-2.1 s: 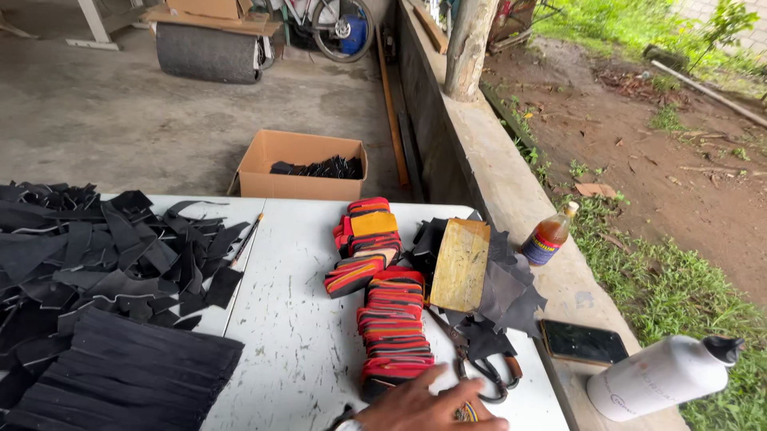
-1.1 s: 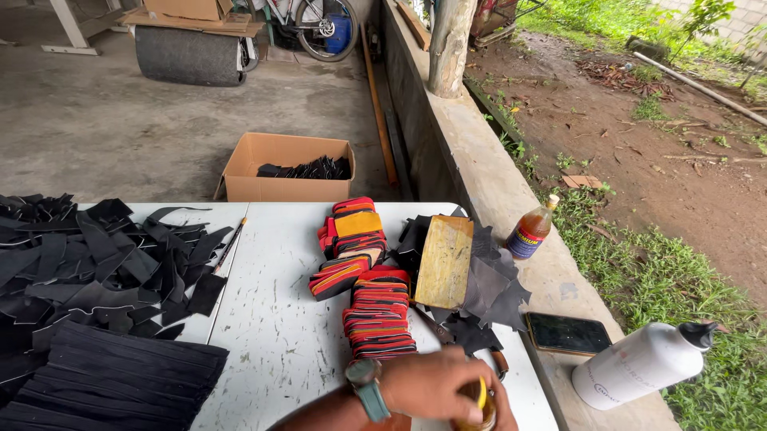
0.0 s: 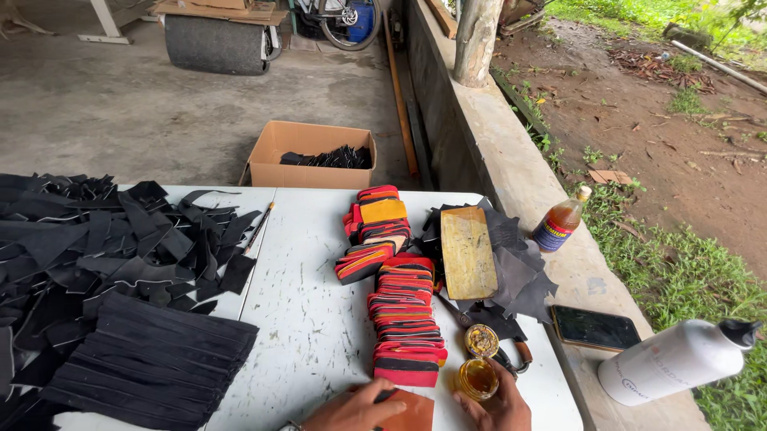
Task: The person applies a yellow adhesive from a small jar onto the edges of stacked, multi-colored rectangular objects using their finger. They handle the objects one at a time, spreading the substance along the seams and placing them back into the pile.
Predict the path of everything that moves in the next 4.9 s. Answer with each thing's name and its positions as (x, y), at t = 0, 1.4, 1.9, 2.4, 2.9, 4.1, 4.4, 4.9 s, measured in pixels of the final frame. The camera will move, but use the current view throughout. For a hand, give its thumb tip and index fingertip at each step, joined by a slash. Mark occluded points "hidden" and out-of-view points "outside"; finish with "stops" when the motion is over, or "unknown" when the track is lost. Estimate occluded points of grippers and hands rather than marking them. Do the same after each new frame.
small stack of multicolored leather pieces: hidden (402, 379) (395, 365) (393, 366) (388, 368) (405, 379) (398, 374) (404, 385)
red and black leather piece: hidden hidden hidden (392, 378) (384, 381) (403, 402) (396, 398) (401, 407)
left hand: (386, 428)/(399, 408) (390, 400)/(375, 362) (387, 379)/(371, 345) (382, 382)/(370, 351) (375, 384)/(363, 352) (389, 354)/(392, 347) (389, 341)/(394, 341) (404, 356)/(402, 365)
right hand: (459, 398)/(487, 365) (404, 397)/(442, 355) (405, 397)/(444, 356) (400, 385)/(436, 353) (392, 389)/(416, 361) (416, 401)/(419, 351) (411, 397)/(416, 344) (409, 408)/(416, 363)

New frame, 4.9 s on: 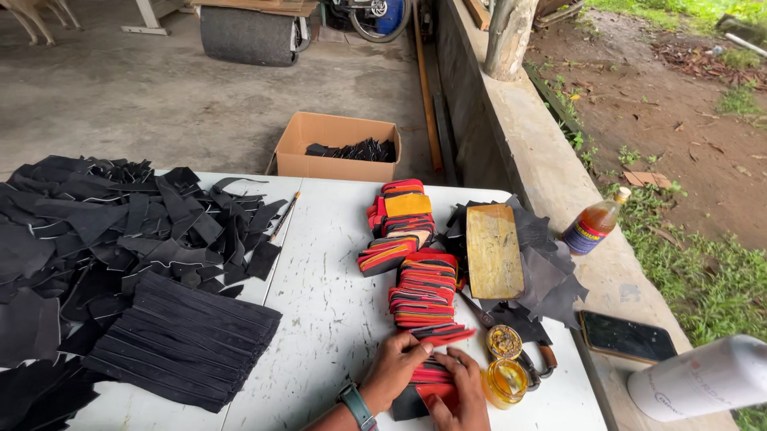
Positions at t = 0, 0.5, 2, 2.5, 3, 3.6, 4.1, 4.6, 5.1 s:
small glass jar of yellow glue: (505, 383) (505, 383) (505, 383) (505, 383) (471, 379) (446, 365) (455, 365) (459, 374) (468, 403)
small stack of multicolored leather pieces: (428, 378) (433, 381) (422, 370) (389, 391) (362, 388) (355, 384) (364, 372) stops
red and black leather piece: (424, 400) (430, 404) (425, 390) (392, 407) (370, 383) (362, 380) (365, 366) stops
left hand: (429, 350)/(426, 359) (427, 356)/(430, 352) (416, 354)/(391, 316) (387, 405)/(378, 369) (364, 381)/(347, 359) (358, 383)/(346, 361) (456, 403)/(455, 341) (463, 396)/(461, 359) (475, 426)/(467, 381)
right hand: (431, 401)/(441, 357) (438, 403)/(447, 359) (425, 393)/(432, 347) (405, 410)/(412, 360) (459, 390)/(475, 333) (450, 392)/(447, 364) (471, 390)/(462, 365) (473, 396)/(474, 393) (555, 337)/(555, 335)

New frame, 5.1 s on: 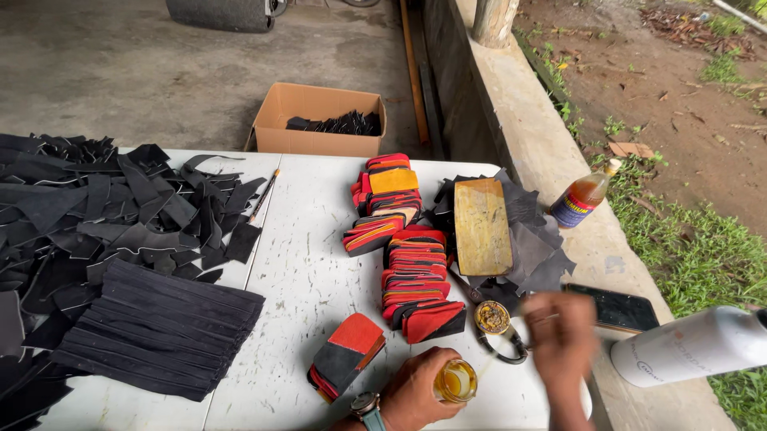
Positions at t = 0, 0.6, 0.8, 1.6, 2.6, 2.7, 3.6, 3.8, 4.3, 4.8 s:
small glass jar of yellow glue: (454, 381) (446, 359) (445, 359) (446, 366) (448, 376) (444, 373) (434, 349) (423, 343) (375, 342) (378, 334)
left hand: (462, 401)/(454, 358) (447, 369)/(445, 331) (438, 361)/(440, 330) (448, 378)/(448, 339) (453, 390)/(451, 352) (451, 385)/(447, 348) (438, 367)/(443, 326) (432, 359)/(434, 319) (380, 356)/(386, 317) (385, 351)/(383, 307)
right hand: (540, 312)/(540, 310) (439, 388)/(444, 365) (434, 375)/(439, 372) (455, 404)/(456, 365) (608, 362)/(603, 341) (571, 367)/(566, 347) (436, 383)/(437, 366) (427, 368)/(430, 361) (623, 295)/(629, 289) (621, 301)/(641, 286)

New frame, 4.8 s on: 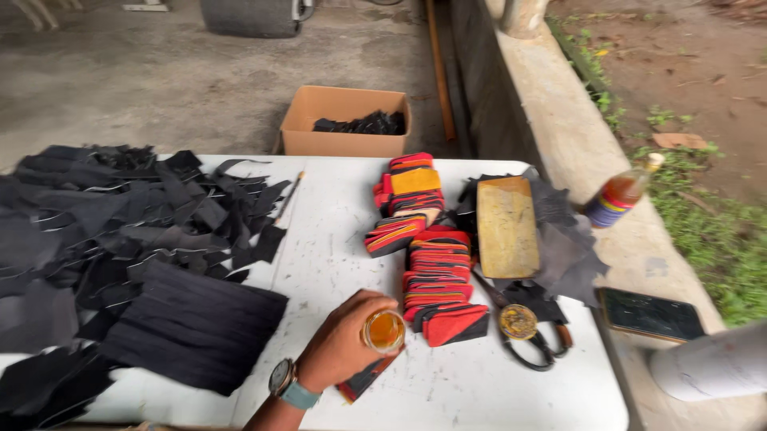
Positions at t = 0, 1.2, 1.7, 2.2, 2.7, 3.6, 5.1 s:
small glass jar of yellow glue: (383, 332) (439, 361) stops
glue-crusted yellow jar lid: (518, 321) (488, 320) (428, 313) (427, 301) (442, 349) (572, 347) (572, 347)
small stack of multicolored leather pieces: (363, 374) (363, 374) (363, 374) (363, 374) (363, 374) (363, 374) (326, 370)
red and black leather piece: (366, 371) (366, 371) (366, 371) (366, 371) (366, 371) (366, 371) (348, 360)
left hand: (391, 348)/(389, 304) (478, 312)/(489, 320) (430, 316)/(444, 309) (432, 291)/(443, 283) (449, 346)/(461, 338) (317, 307)/(332, 292) (347, 356)/(359, 335)
right hand: (637, 296)/(658, 280) (473, 340)/(504, 309) (520, 324)/(586, 249) (466, 333)/(449, 290) (433, 390)/(458, 324) (557, 377)/(607, 320) (475, 409)/(465, 367)

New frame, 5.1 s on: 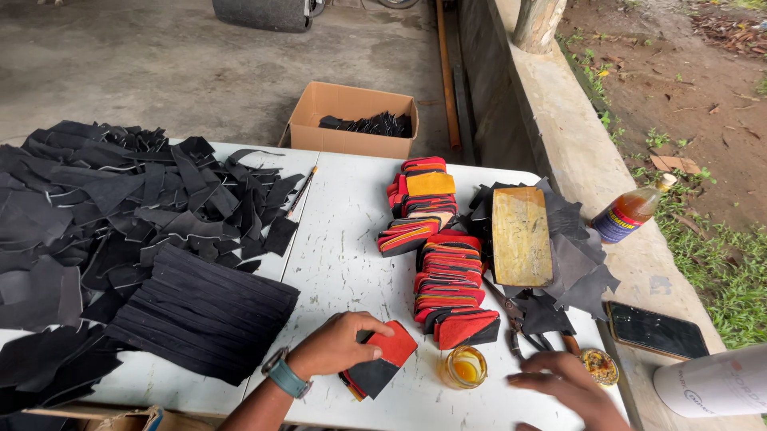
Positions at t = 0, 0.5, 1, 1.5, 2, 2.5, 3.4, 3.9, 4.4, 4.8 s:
red and black leather piece: (382, 357) (382, 358) (382, 358) (382, 358) (382, 358) (382, 358) (370, 291) (369, 292) (360, 297) (360, 297)
left hand: (377, 353)/(389, 334) (374, 359)/(392, 338) (376, 358)/(394, 337) (375, 357)/(394, 336) (375, 358)/(393, 337) (375, 353)/(393, 334) (362, 296)/(377, 277) (367, 287)/(365, 279) (383, 350)/(372, 339) (382, 350)/(391, 326)
right hand: (505, 418)/(498, 375) outside/(417, 352) (412, 430)/(406, 364) (410, 418)/(391, 361) (427, 414)/(419, 340) (413, 420)/(397, 369) (464, 405)/(463, 354) (463, 404)/(460, 363) (489, 414)/(479, 373) (440, 423)/(441, 351)

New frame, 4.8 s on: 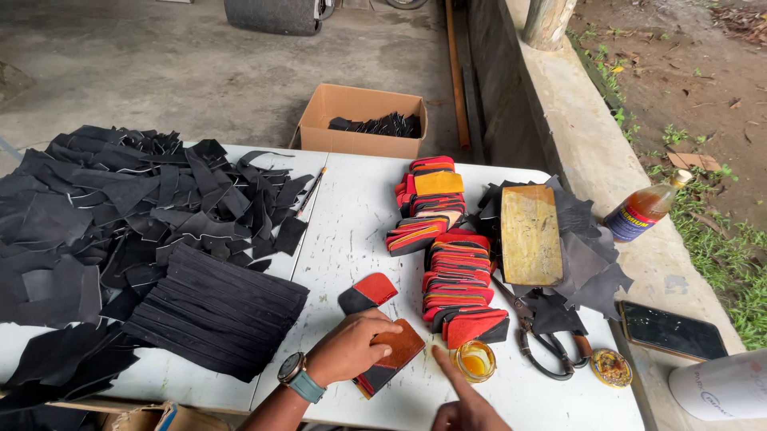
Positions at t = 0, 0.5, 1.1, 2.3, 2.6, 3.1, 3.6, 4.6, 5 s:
small glass jar of yellow glue: (472, 362) (472, 362) (472, 362) (510, 347) stops
small stack of multicolored leather pieces: (387, 359) (386, 360) (386, 360) (404, 357) (404, 359) (397, 364) stops
left hand: (389, 349)/(398, 326) (387, 355)/(397, 330) (386, 357)/(397, 332) (403, 353)/(399, 322) (405, 355)/(407, 319) (400, 356)/(411, 327) stops
right hand: (447, 422)/(448, 351) (426, 421)/(422, 345) (412, 430)/(383, 393) (494, 375)/(525, 314) (491, 383)/(501, 350) (506, 390)/(506, 331) (536, 407)/(520, 371) outside/(425, 370) (444, 419)/(423, 367)

